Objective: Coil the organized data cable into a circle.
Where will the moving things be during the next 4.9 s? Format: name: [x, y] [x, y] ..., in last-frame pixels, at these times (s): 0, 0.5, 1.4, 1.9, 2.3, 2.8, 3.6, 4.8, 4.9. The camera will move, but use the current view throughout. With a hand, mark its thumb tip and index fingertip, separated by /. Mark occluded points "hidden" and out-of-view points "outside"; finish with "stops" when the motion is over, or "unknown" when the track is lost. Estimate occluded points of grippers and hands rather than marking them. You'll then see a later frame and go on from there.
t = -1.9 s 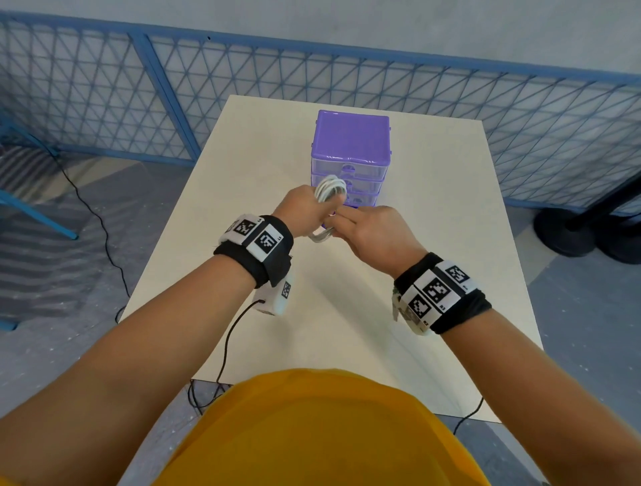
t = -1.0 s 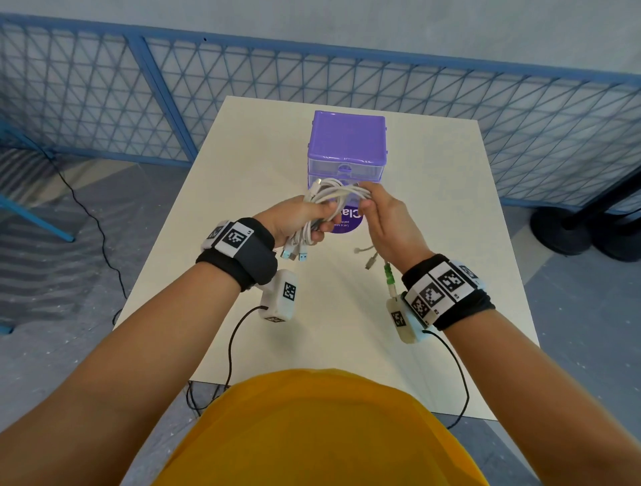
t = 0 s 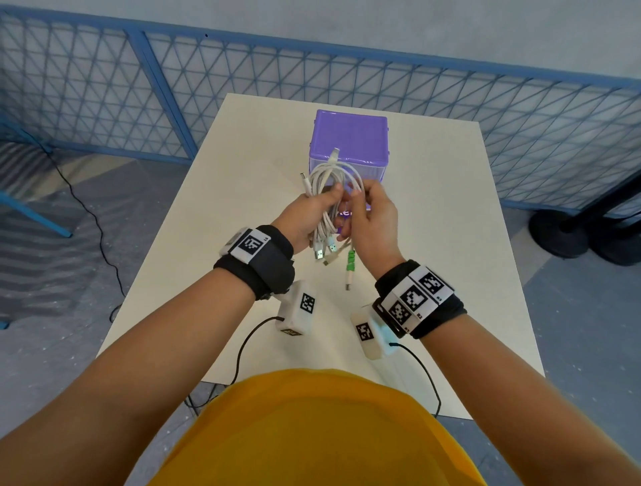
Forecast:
bundle of white data cables: [330, 198] [323, 212] [321, 212] [333, 210] [328, 217] [326, 215] [351, 221] [345, 214] [339, 215]
left hand: [343, 182]/[354, 199] [346, 192]/[356, 204] [328, 193]/[335, 203] [349, 193]/[357, 211] [352, 194]/[363, 209] [345, 202]/[350, 209] [363, 245]/[372, 231] [351, 246]/[357, 227] [353, 236]/[351, 222]
right hand: [355, 189]/[344, 186] [338, 209]/[330, 201] [342, 226]/[333, 222] [352, 206]/[345, 213] [340, 219]/[337, 216] [344, 216]/[336, 210] [335, 196]/[346, 193] [312, 215]/[321, 210] [305, 225]/[313, 212]

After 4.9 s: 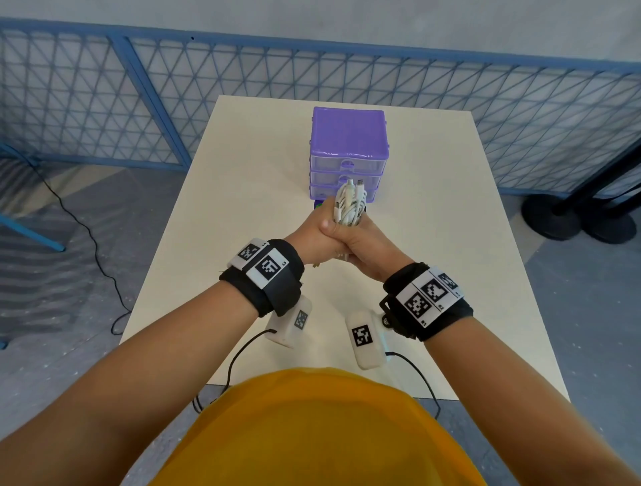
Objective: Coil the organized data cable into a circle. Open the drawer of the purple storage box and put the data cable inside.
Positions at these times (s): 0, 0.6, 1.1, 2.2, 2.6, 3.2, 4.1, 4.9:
bundle of white data cables: [349, 209] [348, 206] [374, 219] [414, 207] [408, 211] [405, 214] [374, 193] [364, 199]
clear plastic drawer of the purple storage box: [348, 165] [348, 165] [348, 165] [350, 165] [350, 167] [346, 185] [350, 182] [350, 182]
left hand: [365, 229]/[360, 215] [348, 253]/[346, 203] [355, 257]/[369, 227] [355, 162]/[359, 166] [355, 162]/[362, 164] [350, 201]/[349, 206] [385, 237]/[392, 218] [363, 242]/[373, 232]
right hand: [315, 221]/[321, 208] [313, 208]/[315, 199] [353, 221]/[344, 217] [399, 211]/[405, 209] [394, 215]/[399, 211] [389, 216]/[394, 213] [361, 202]/[361, 202] [342, 202]/[361, 172]

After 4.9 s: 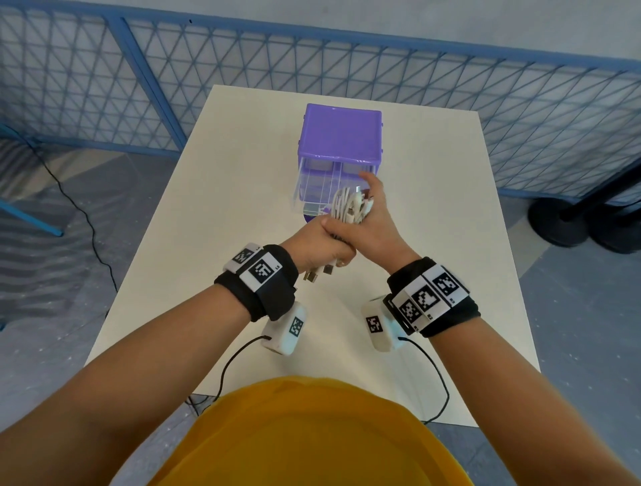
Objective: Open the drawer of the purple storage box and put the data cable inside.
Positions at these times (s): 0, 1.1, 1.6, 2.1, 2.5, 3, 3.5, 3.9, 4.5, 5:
bundle of white data cables: [346, 213] [334, 173] [344, 175] [348, 171] [344, 169] [343, 171] [344, 168] [336, 173] stops
left hand: [343, 258]/[352, 250] [332, 197]/[325, 195] [334, 191]/[327, 191] [342, 183]/[337, 183] [344, 174]/[336, 174] [360, 181]/[317, 162] [348, 168]/[321, 161] [353, 180]/[316, 165] [344, 169]/[311, 163] [341, 177]/[326, 171]
right hand: [321, 216]/[344, 183] [378, 169]/[371, 162] [360, 159]/[360, 141] [361, 164]/[361, 144] [362, 185]/[360, 143] stops

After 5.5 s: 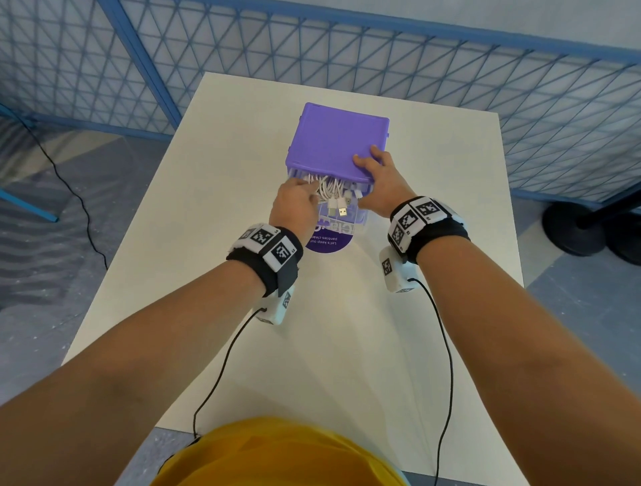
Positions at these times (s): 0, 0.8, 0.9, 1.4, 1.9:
clear plastic drawer of the purple storage box: [329, 204] [329, 204] [325, 203] [325, 193] [331, 178]
left hand: [312, 195]/[313, 181] [298, 210]/[285, 211] [302, 214]/[300, 219] [324, 207]/[325, 214] [331, 182]/[335, 185]
right hand: [359, 204]/[358, 159] [365, 169]/[359, 160] stops

